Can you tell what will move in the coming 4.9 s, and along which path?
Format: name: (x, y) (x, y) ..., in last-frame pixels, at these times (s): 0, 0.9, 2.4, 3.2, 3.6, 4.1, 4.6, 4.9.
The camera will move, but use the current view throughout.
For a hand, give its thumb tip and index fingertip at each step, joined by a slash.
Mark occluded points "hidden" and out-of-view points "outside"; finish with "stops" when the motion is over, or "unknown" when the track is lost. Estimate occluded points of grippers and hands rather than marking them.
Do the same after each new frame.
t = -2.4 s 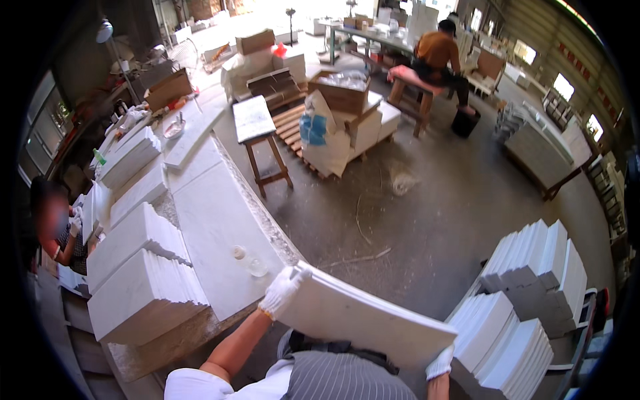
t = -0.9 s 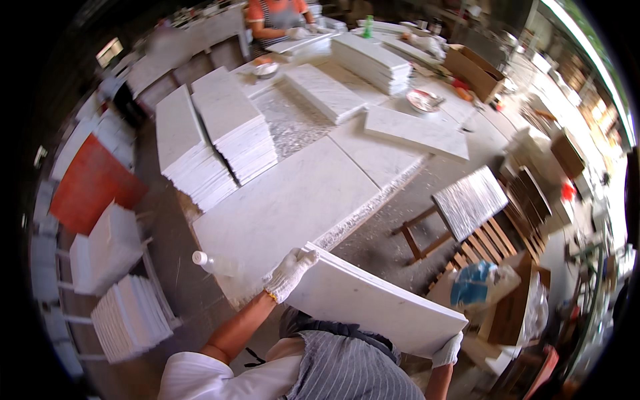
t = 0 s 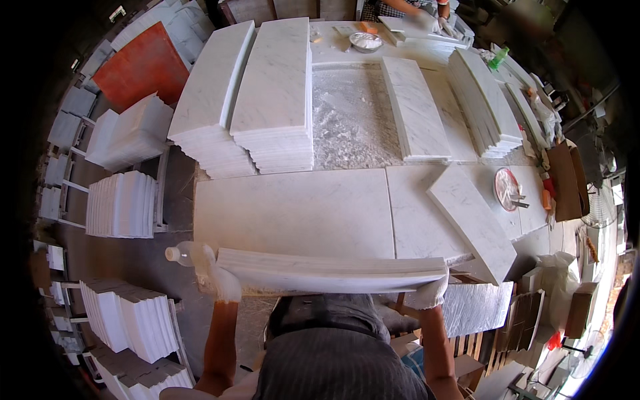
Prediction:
stack of white marble slabs: (330, 274) (307, 251) stops
left hand: (202, 249)/(209, 242) (195, 227)/(214, 225) (195, 239)/(221, 225) (192, 230)/(213, 226) (190, 232)/(211, 227) (187, 229)/(211, 222) (193, 232)/(206, 229) (193, 234)/(207, 231)
right hand: (441, 264)/(429, 261) (410, 229)/(395, 234) (407, 223)/(390, 220) (398, 231)/(392, 223) (396, 227)/(385, 225) (400, 228)/(385, 229) (421, 225)/(393, 226) (400, 271)/(412, 225)

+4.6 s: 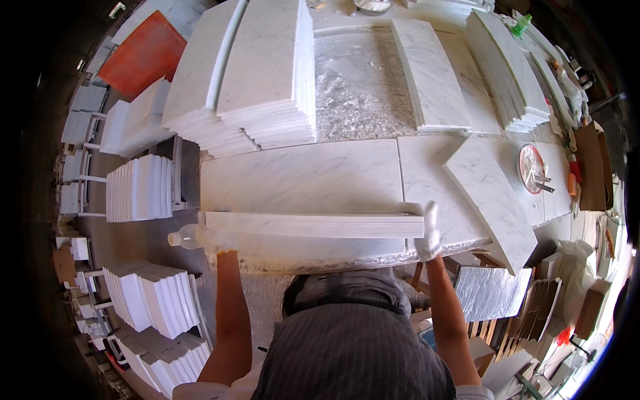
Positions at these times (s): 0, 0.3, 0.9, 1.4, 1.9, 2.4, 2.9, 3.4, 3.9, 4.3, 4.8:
stack of white marble slabs: (315, 228) (313, 230) (314, 228) (314, 228) (309, 227) (313, 233) (315, 228) (324, 227) (329, 226) (324, 230) (320, 228)
left hand: (201, 213)/(214, 208) (200, 215)/(214, 211) (196, 213)/(211, 205) (197, 213)/(212, 206) (208, 224)/(213, 217) (278, 244)/(250, 225) (319, 238)/(300, 217) (314, 244)/(303, 220) (315, 248)/(302, 222) (315, 246)/(301, 224) (316, 238)/(306, 213)
right hand: (434, 205)/(404, 204) (407, 256)/(424, 204) (391, 242)/(403, 214) (391, 242)/(403, 216) (391, 239)/(405, 212) (393, 239)/(407, 210) (391, 244)/(408, 207) (400, 234)/(417, 212) (404, 239)/(415, 217) (409, 234)/(416, 216) (402, 224)/(410, 204)

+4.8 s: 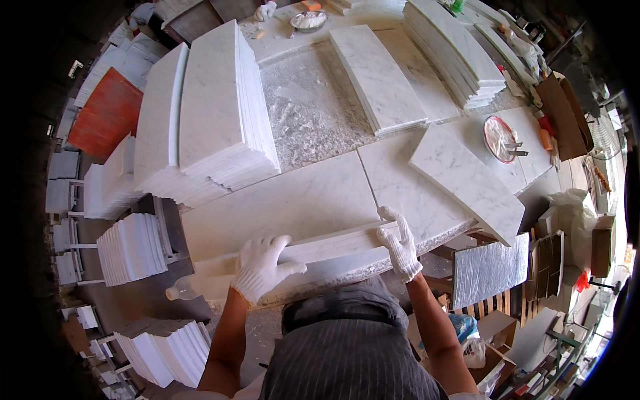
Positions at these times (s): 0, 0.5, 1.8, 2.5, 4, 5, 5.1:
stack of white marble slabs: (302, 254) (300, 255) (288, 264) (295, 266) (300, 264) (288, 263) (288, 263)
single white marble slab: hidden (301, 238) (275, 203) (299, 330) (302, 269) hidden hidden
left hand: (301, 264)/(286, 243) (292, 242)/(289, 240) (261, 212)/(246, 202) (257, 346)/(255, 332) (290, 274)/(278, 260) (214, 272)/(194, 265) (213, 271)/(194, 264)
right hand: (380, 232)/(384, 210) (378, 230)/(387, 203) (381, 226)/(382, 222) (393, 224)/(380, 222) (412, 218)/(383, 221) stops

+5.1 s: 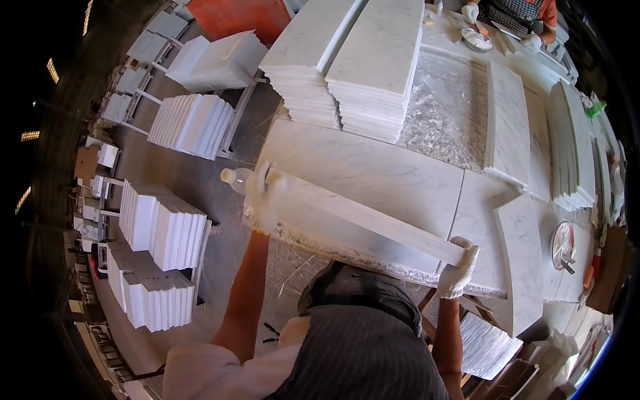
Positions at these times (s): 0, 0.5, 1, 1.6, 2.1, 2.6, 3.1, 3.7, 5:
stack of white marble slabs: (358, 220) (368, 225) (371, 224) (375, 224) (372, 226) (376, 228) (374, 224) (370, 224) (383, 221)
left hand: (280, 183)/(266, 166) (268, 171)/(277, 161) (266, 168)/(278, 163) (269, 165)/(277, 167) (269, 165)/(274, 166) (268, 163)/(273, 161) (274, 163)/(278, 163) (278, 165)/(284, 164) (392, 246)/(414, 211)
right hand: (477, 249)/(454, 243) (460, 240)/(444, 237) (466, 239)/(442, 240) (475, 242)/(454, 234) (479, 242)/(452, 240) (470, 275)/(473, 241) (438, 260)/(455, 243) (443, 262)/(462, 246) (438, 256)/(463, 241)

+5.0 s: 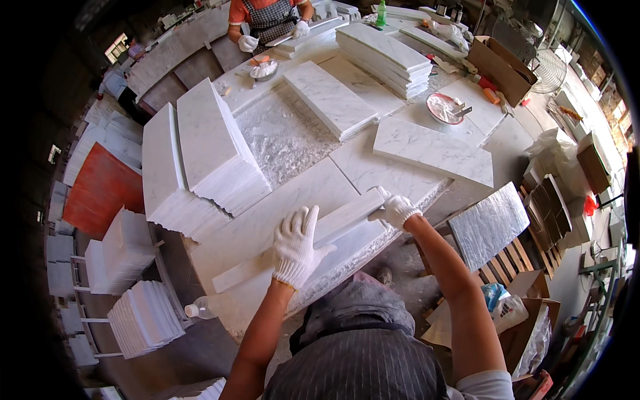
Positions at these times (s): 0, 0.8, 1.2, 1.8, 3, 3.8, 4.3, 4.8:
left hand: (330, 245)/(312, 210) (328, 245)/(305, 229) (324, 245)/(305, 232) (325, 245)/(305, 232) (330, 241)/(309, 232) (331, 239)/(313, 227) stops
right hand: (371, 218)/(376, 192) (365, 223)/(364, 197) (357, 219)/(363, 189) (364, 202)/(361, 194) (364, 210)/(365, 189) (365, 218)/(373, 183) (373, 204)/(378, 184) (383, 194)/(381, 188)

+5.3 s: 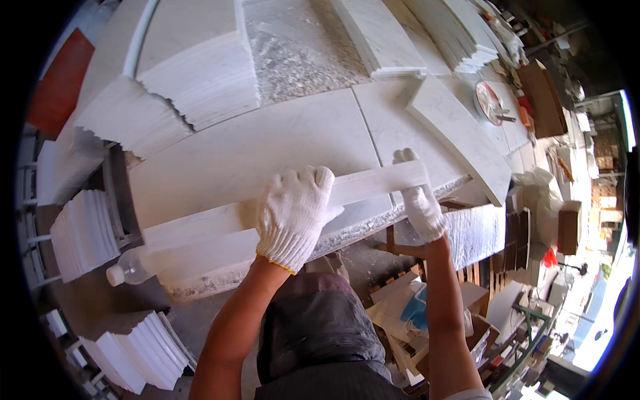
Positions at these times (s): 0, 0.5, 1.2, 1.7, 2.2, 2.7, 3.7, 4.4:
stack of white marble slabs: (295, 205) (283, 208) (294, 198) (289, 202) (281, 212) (290, 210) (322, 220) (498, 157)
left hand: (334, 204)/(318, 185) (332, 205)/(315, 185) (328, 205)/(308, 184) (327, 204)/(302, 180) (211, 251)/(172, 253) (144, 247)/(148, 225) (154, 209)/(170, 199) (403, 54)/(406, 67)
right hand: (409, 186)/(409, 152) (414, 157)/(402, 153) (409, 258)/(405, 236) (395, 207)/(414, 158) (385, 193)/(390, 159) (391, 200)/(392, 163) (426, 185)/(406, 189) (537, 205)/(527, 198)

